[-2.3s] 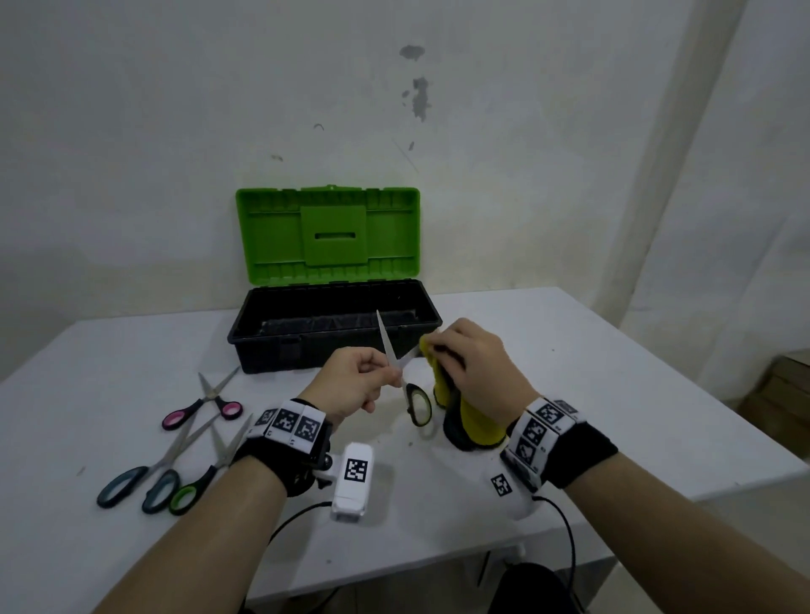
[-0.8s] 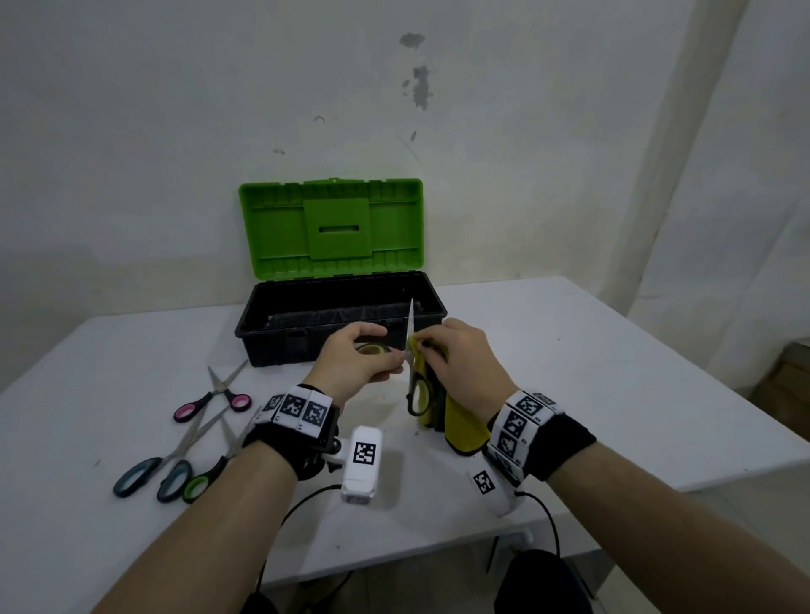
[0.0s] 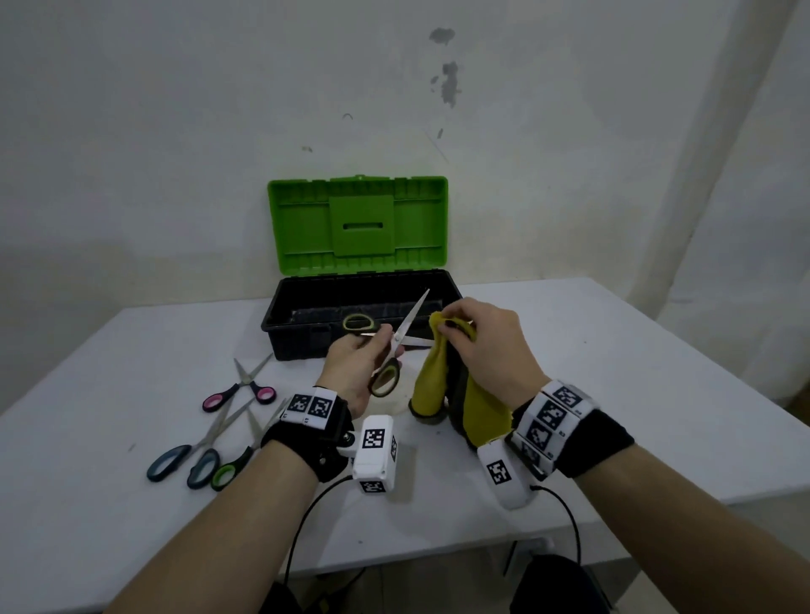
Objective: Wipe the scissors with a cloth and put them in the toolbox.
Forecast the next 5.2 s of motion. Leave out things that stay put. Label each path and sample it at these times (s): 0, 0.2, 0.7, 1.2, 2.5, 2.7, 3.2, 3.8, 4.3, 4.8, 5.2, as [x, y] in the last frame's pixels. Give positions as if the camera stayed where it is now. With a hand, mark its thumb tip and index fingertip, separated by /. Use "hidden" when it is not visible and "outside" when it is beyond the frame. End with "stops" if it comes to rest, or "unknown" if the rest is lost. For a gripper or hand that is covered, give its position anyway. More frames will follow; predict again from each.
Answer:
black and yellow-green scissors: [392, 342] [394, 342] [401, 345] [401, 345] [405, 341] [409, 349] [402, 350] [393, 359] [395, 358] stops
yellow and dark grey cloth: [453, 386] [462, 390] [457, 382] [460, 390] [461, 399] [455, 389] [458, 389] [439, 412] [442, 415] [445, 434] [447, 425]
left hand: [388, 328]/[394, 337] [390, 324]/[396, 334] [402, 332]/[406, 348] [399, 333]/[402, 348] [408, 332]/[412, 348] [409, 337]/[408, 354] [393, 327]/[407, 349] [376, 326]/[406, 342] [372, 324]/[401, 344] [381, 325]/[408, 348] [376, 327]/[407, 349]
right hand: [441, 324]/[439, 316] [435, 334]/[427, 328] [455, 315]/[446, 304] [450, 329]/[436, 322] [433, 337]/[425, 330] [457, 317]/[452, 312] [453, 320]/[446, 318] [405, 354]/[394, 354] [418, 352]/[408, 353] [407, 379]/[397, 380] [421, 367]/[409, 371]

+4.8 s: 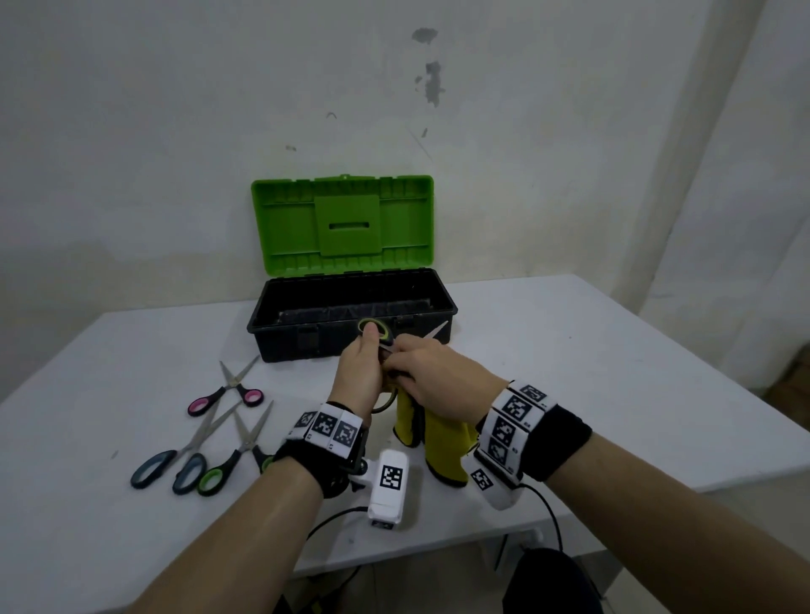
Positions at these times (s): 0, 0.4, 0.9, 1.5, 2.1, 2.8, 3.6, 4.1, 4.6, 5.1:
black and yellow-green scissors: [390, 354] [388, 357] [383, 351] [384, 330] [416, 304] [405, 315] [348, 271] [309, 312] hidden hidden
yellow and dark grey cloth: [434, 430] [436, 422] [436, 412] [453, 402] [436, 414] stops
left hand: [368, 324]/[395, 346] [363, 326]/[395, 347] [355, 322]/[388, 341] [347, 308]/[379, 321] [375, 296]/[401, 304] [387, 337]/[391, 338] [289, 281]/[281, 278] [255, 318]/[265, 320] [254, 316]/[262, 320] [252, 370]/[248, 374]
right hand: [395, 377]/[385, 378] [408, 364]/[397, 369] [411, 351]/[399, 352] [443, 350]/[443, 343] [417, 332]/[419, 349] [412, 330]/[407, 342] [340, 283]/[364, 294] [304, 315]/[324, 311] [298, 308]/[320, 315] [337, 318]/[347, 332]

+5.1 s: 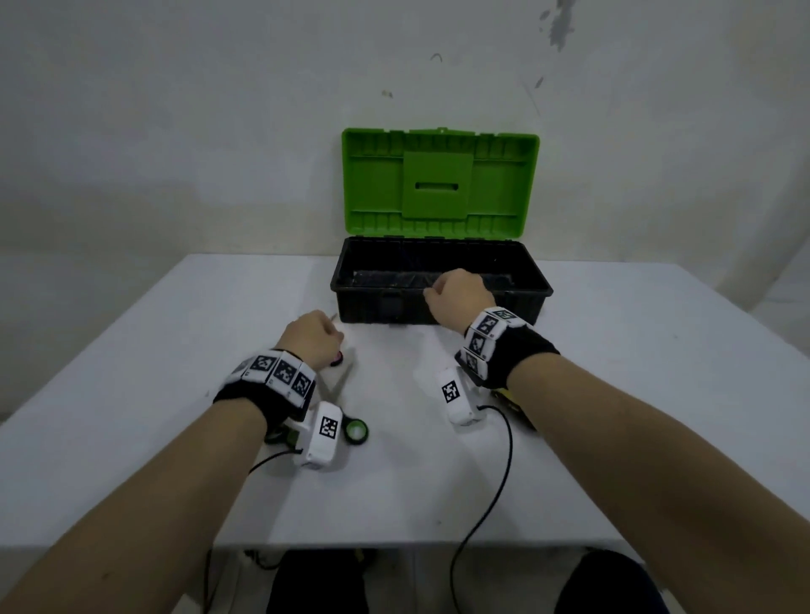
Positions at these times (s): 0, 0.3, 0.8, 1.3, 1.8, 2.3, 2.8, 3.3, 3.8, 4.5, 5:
yellow and dark grey cloth: [509, 404] [509, 404] [522, 393] [514, 377] [519, 389] [530, 390] [545, 394] [557, 383] [564, 392] [563, 390] [568, 379]
black and bright green scissors: [334, 414] [334, 414] [342, 409] [409, 359] [456, 352] [490, 348] [501, 337] [502, 337] [500, 342] [513, 336] [512, 340]
left hand: [337, 331]/[331, 334] [328, 381]/[319, 379] [319, 393]/[310, 389] [405, 352]/[400, 361] [453, 352]/[449, 355] [488, 347]/[483, 347] [503, 336]/[495, 340] [501, 339]/[494, 339] [500, 345]/[497, 343] [509, 339]/[507, 342] [509, 347]/[505, 349]
right hand: [429, 287]/[436, 303] [498, 339]/[495, 333] [534, 358]/[539, 359] [510, 317]/[500, 319] [507, 323]/[501, 329] [515, 325]/[516, 320] [525, 331]/[520, 321] [549, 303]/[541, 295] [546, 300]/[541, 305] [542, 320]/[531, 311] [566, 295]/[560, 288]

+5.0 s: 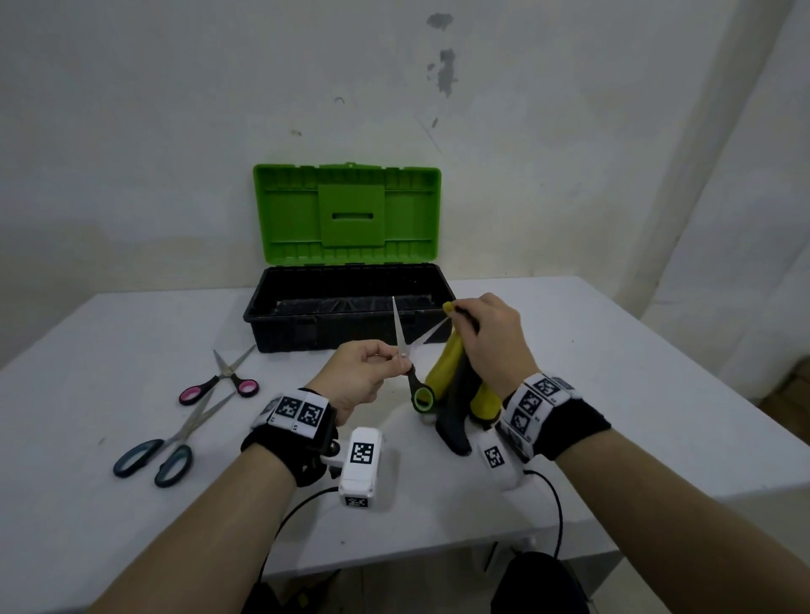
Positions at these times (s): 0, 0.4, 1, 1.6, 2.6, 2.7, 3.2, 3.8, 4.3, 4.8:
yellow and dark grey cloth: [457, 386] [459, 394] [453, 402] [460, 395] [445, 405] [441, 409] [432, 404] [450, 394] [447, 394] [452, 380]
black and bright green scissors: [406, 354] [402, 366] [397, 361] [401, 359] [389, 344] stops
left hand: [407, 362]/[404, 364] [402, 367]/[399, 365] [400, 365]/[396, 364] [392, 368]/[400, 360] [391, 330]/[399, 338] [394, 332]/[401, 347] [388, 328]/[389, 346] [389, 334]/[390, 347] stops
right hand: [453, 309]/[449, 303] [447, 318]/[447, 327] [425, 326]/[424, 328] [443, 320]/[442, 320] [425, 343]/[413, 331] [418, 350]/[405, 340] [416, 343]/[410, 338] [443, 323]/[434, 314] [429, 330]/[423, 325] [453, 300]/[452, 298]

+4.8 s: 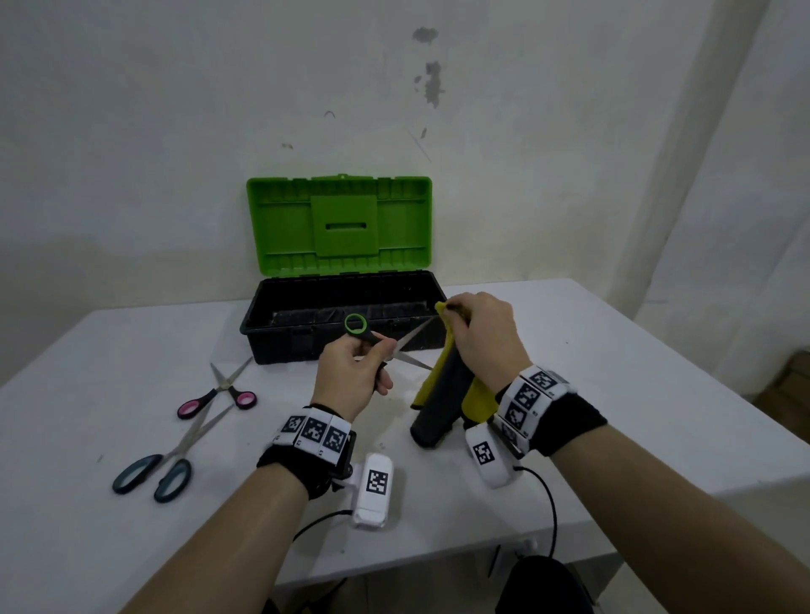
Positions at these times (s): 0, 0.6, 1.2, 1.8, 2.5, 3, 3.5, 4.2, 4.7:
yellow and dark grey cloth: [448, 385] [453, 397] [429, 418] [424, 424] [425, 420] [430, 425] [438, 393] [435, 411] [433, 413]
black and bright green scissors: [387, 351] [389, 354] [374, 359] [373, 356] [374, 354] [369, 353] [372, 348] [394, 369] [398, 364]
left hand: [388, 340]/[389, 351] [387, 344]/[391, 359] [365, 336]/[385, 359] [358, 335]/[381, 354] [365, 335]/[384, 358] [347, 334]/[371, 352] [363, 352]/[366, 359] [394, 362]/[393, 360] [396, 356]/[397, 353]
right hand: [446, 306]/[445, 304] [423, 337]/[417, 333] [389, 351]/[384, 346] [386, 363]/[378, 364] [389, 355]/[381, 353] [404, 361]/[398, 358] [443, 321]/[441, 326] [407, 352]/[402, 350] [402, 354]/[400, 347]

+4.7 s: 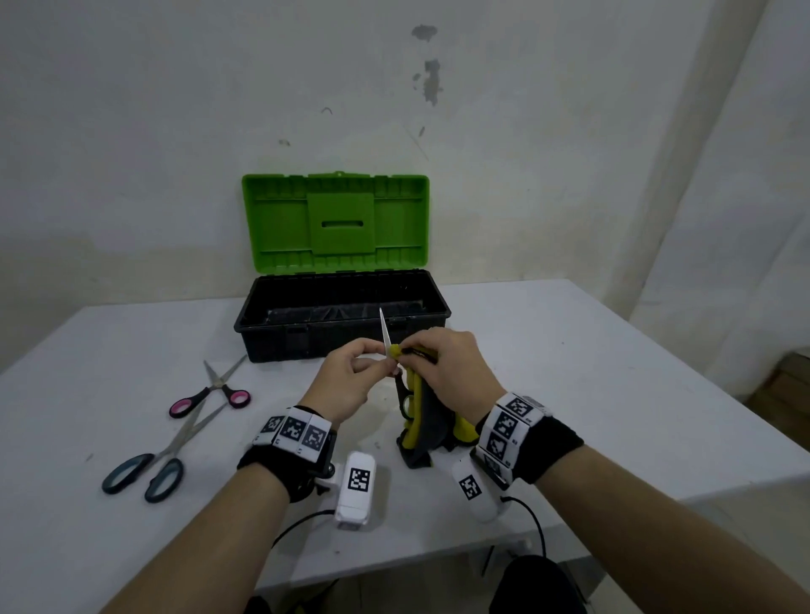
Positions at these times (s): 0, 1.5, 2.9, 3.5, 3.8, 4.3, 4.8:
yellow and dark grey cloth: [429, 413] [439, 415] [440, 416] [451, 394] [441, 411] [438, 403] [432, 414]
black and bright green scissors: [394, 363] [392, 359] [396, 367] [389, 373] [397, 362] [374, 348] [377, 350]
left hand: [392, 355]/[393, 353] [386, 354]/[386, 351] [390, 355]/[387, 354] [383, 378]/[386, 363] [397, 365]/[379, 347] [366, 335]/[372, 339] [382, 343]/[387, 351]
right hand: [398, 354]/[396, 347] [403, 353]/[395, 347] [407, 348]/[403, 344] [431, 323]/[430, 320] [406, 347]/[402, 343] [411, 332]/[405, 327] [398, 350]/[392, 346]

